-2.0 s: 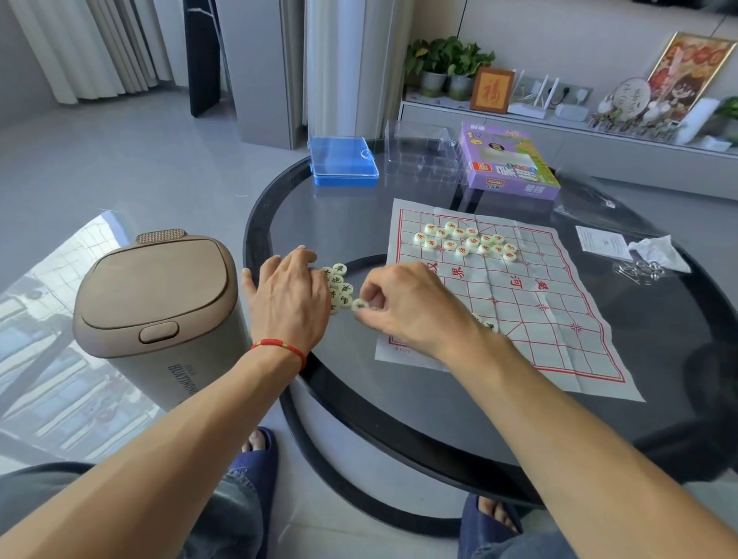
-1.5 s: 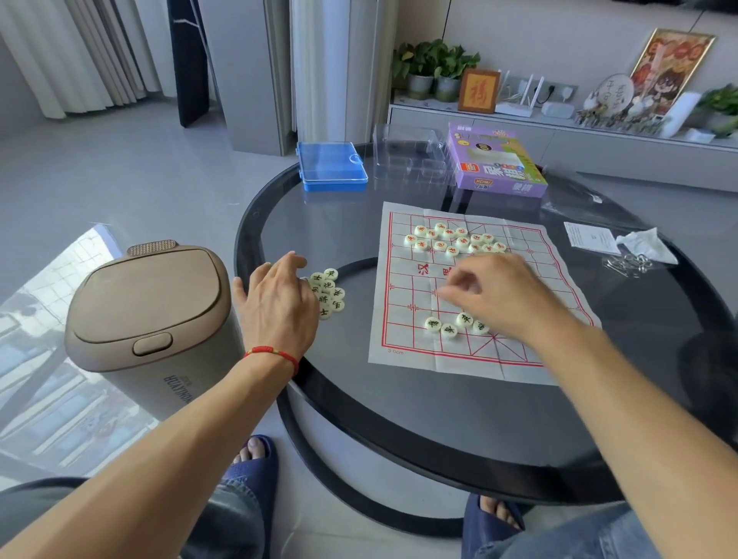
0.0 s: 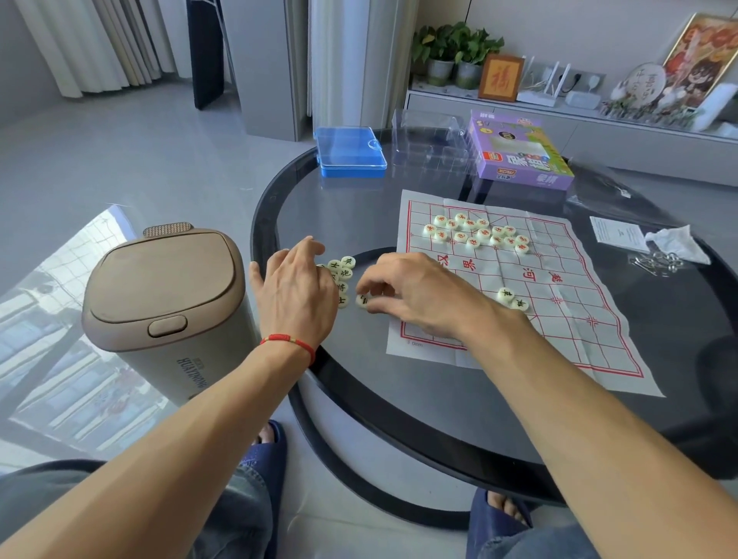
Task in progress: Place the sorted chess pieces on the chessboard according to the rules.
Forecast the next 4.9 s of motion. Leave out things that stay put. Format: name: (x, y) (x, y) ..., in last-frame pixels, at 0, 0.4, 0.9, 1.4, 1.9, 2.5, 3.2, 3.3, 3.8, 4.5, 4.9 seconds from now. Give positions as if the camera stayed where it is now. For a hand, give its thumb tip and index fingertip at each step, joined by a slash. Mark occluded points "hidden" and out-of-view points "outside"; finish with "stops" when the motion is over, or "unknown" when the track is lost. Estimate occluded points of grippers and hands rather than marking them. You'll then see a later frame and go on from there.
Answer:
round chess piece with black character: (363, 300) (406, 256) (465, 280) (452, 286) stops
round chess piece with black character: (348, 263) (348, 263) (348, 263) (348, 263) (348, 263) (356, 278) (443, 254) (452, 269) hidden hidden hidden
left hand: (317, 270)/(322, 253) (318, 270)/(323, 253) (318, 270)/(323, 253) (318, 270)/(323, 253) (312, 274)/(320, 252) (315, 273)/(321, 251) (313, 271)/(320, 250) (313, 271)/(320, 250) (308, 273)/(318, 249) (295, 274)/(308, 249) (299, 274)/(310, 250)
right hand: (366, 301)/(363, 291) (414, 266)/(410, 254) (467, 281)/(466, 273) (542, 279)/(526, 276) (499, 274)/(491, 257) (366, 276)/(356, 269) (442, 259)/(441, 249) (452, 276)/(449, 264) (435, 260)/(435, 259) (326, 262)/(325, 256) (337, 265)/(336, 258)

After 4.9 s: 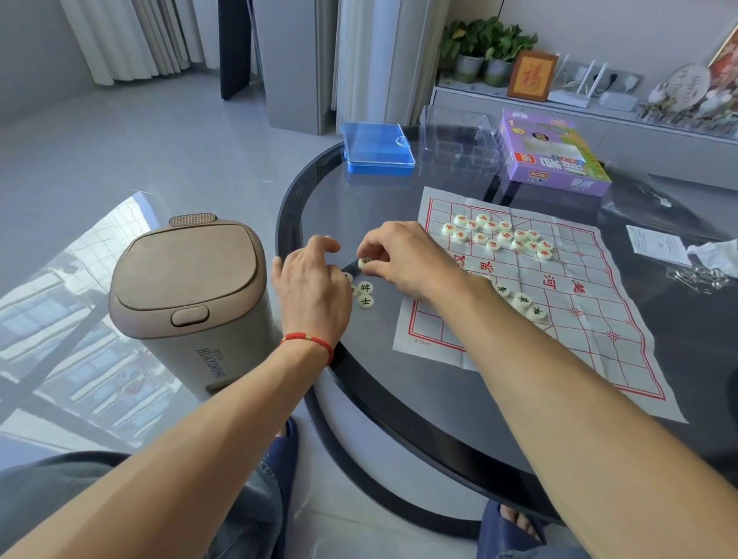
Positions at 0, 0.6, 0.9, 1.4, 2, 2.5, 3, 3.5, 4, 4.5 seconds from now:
round chess piece with black character: (363, 263) (563, 312) (571, 327) stops
round chess piece with black character: (366, 301) (366, 301) (366, 301) (368, 289) hidden hidden hidden hidden (499, 312) (499, 312)
round chess piece with black character: hidden hidden (344, 279) (344, 279) (344, 279) (344, 279) (386, 276) (539, 333) (538, 357) (538, 357)
left hand: (324, 272)/(336, 248) (320, 266)/(331, 246) (306, 269)/(319, 248) (306, 266)/(319, 245) (308, 267)/(321, 246) (306, 269)/(319, 246) (330, 266)/(334, 246) (438, 306)/(447, 281) (431, 261)/(435, 239) (430, 230)/(434, 221)
right hand: (362, 265)/(361, 257) (560, 314)/(564, 308) (403, 294)/(403, 280) (364, 287)/(366, 277) (501, 303)/(494, 287) (352, 293)/(356, 266) (387, 277)/(391, 273) (531, 334)/(537, 326) (567, 256)/(552, 244) (543, 248)/(545, 244)

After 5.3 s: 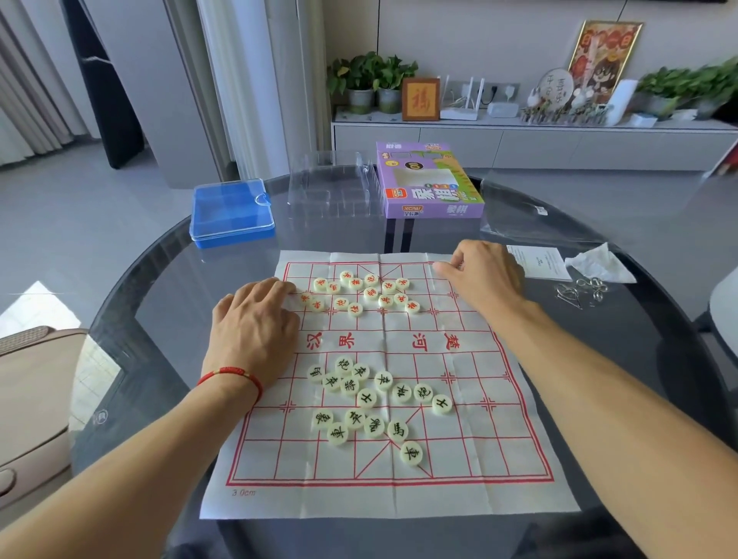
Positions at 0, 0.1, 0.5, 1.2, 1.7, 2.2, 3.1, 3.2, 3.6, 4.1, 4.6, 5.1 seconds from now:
round chess piece with red character: (435, 276) (437, 274) (445, 267) stops
round chess piece with red character: (402, 282) (402, 282) (402, 282) (402, 282) (475, 295) (483, 310) hidden hidden hidden hidden (482, 311) (482, 311)
round chess piece with red character: (413, 307) (413, 307) (413, 307) (413, 307) (413, 307) (413, 307) (411, 307) (414, 307) (422, 309) (421, 270) (421, 264) (421, 264)
right hand: (437, 261)/(456, 267) (437, 260)/(457, 265) (446, 261)/(447, 259) (411, 276)/(400, 263) (475, 295)/(475, 292) (484, 317)/(483, 303) (403, 305)/(425, 299) (410, 304)/(426, 303) (421, 307)/(426, 303) (424, 266)/(422, 263) (427, 262)/(425, 258) (426, 241)/(422, 237)

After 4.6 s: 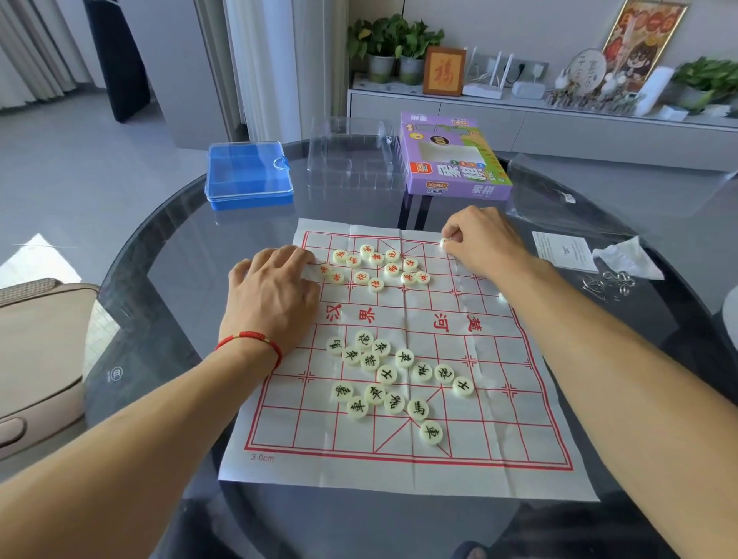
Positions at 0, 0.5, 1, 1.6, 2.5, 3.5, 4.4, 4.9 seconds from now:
round chess piece with red character: (411, 264) (411, 264) (411, 258) (423, 240) hidden (423, 241) stops
round chess piece with red character: (392, 255) (392, 255) (392, 255) (392, 255) (390, 255) (476, 275) hidden hidden
round chess piece with red character: (422, 277) (422, 277) (422, 277) (422, 277) (422, 277) (422, 277) (422, 277) (443, 272)
right hand: (450, 242)/(448, 238) (453, 219)/(449, 215) (414, 260)/(405, 249) (428, 241)/(418, 226) (390, 255)/(388, 248) (477, 276)/(465, 263) (455, 266)/(450, 250) (441, 271)/(444, 264)

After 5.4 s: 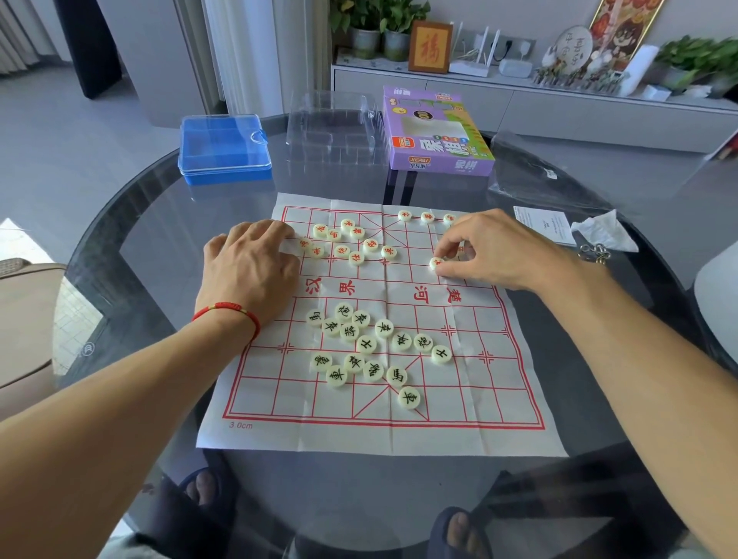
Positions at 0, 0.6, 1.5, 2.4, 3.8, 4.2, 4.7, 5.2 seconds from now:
round chess piece with red character: (370, 246) (370, 246) (370, 246) (370, 246) (370, 246) (370, 246) (376, 213) hidden
right hand: (433, 264)/(435, 256) (405, 257)/(411, 243) (384, 250)/(392, 248) (390, 248)/(392, 242) (384, 198)/(394, 199) (386, 189)/(394, 201) (384, 212)/(380, 206) (367, 212)/(369, 210)

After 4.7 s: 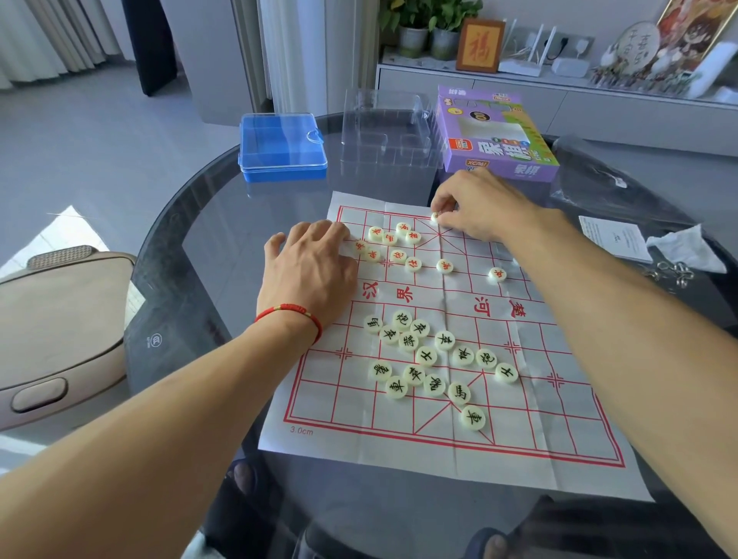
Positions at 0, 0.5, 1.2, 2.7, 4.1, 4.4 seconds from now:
round chess piece with red character: (413, 237) (413, 237) (418, 237) (389, 212) stops
right hand: (441, 217)/(436, 210) (425, 216)/(426, 215) (421, 237)/(422, 228) (403, 214)/(410, 213) (521, 247)/(518, 240) (440, 240)/(432, 232)

